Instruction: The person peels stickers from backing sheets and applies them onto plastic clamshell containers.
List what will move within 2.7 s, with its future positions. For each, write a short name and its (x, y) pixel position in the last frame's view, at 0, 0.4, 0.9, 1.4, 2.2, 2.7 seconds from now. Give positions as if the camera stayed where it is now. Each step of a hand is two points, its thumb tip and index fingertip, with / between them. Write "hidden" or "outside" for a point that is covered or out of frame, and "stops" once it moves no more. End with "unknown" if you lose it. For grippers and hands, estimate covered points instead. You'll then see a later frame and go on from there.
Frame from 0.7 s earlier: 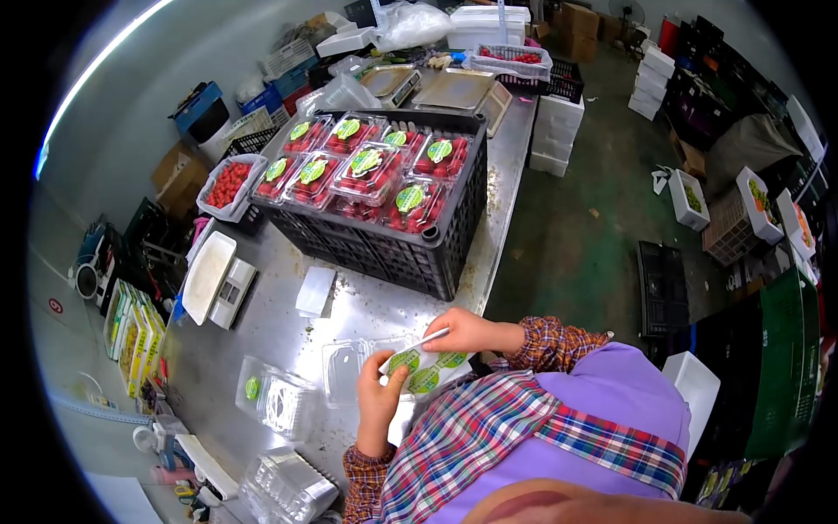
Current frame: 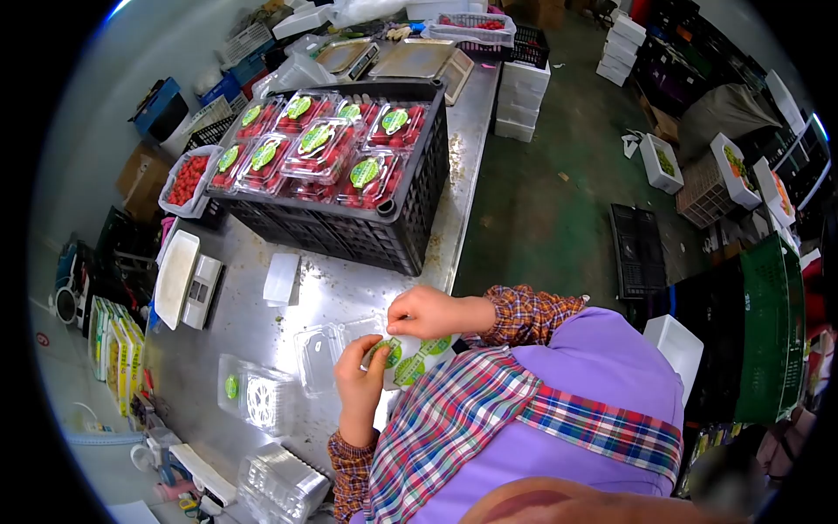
white backing sheet with green stickers: (415, 358) (408, 353) (410, 355) (411, 354) (414, 341) (387, 372)
round green sticker: (390, 352) (390, 350) (386, 350) (389, 353) (309, 363) (316, 359)
left hand: (385, 349)/(377, 339) (384, 350)/(377, 340) (382, 347)/(376, 338) (380, 348)/(377, 343) (313, 367)/(299, 359) (318, 365)/(306, 355)
right hand: (390, 333)/(396, 328) (384, 324)/(400, 321) (385, 328)/(395, 331) (392, 332)/(397, 335) (397, 316)/(403, 317) (365, 355)/(370, 355)

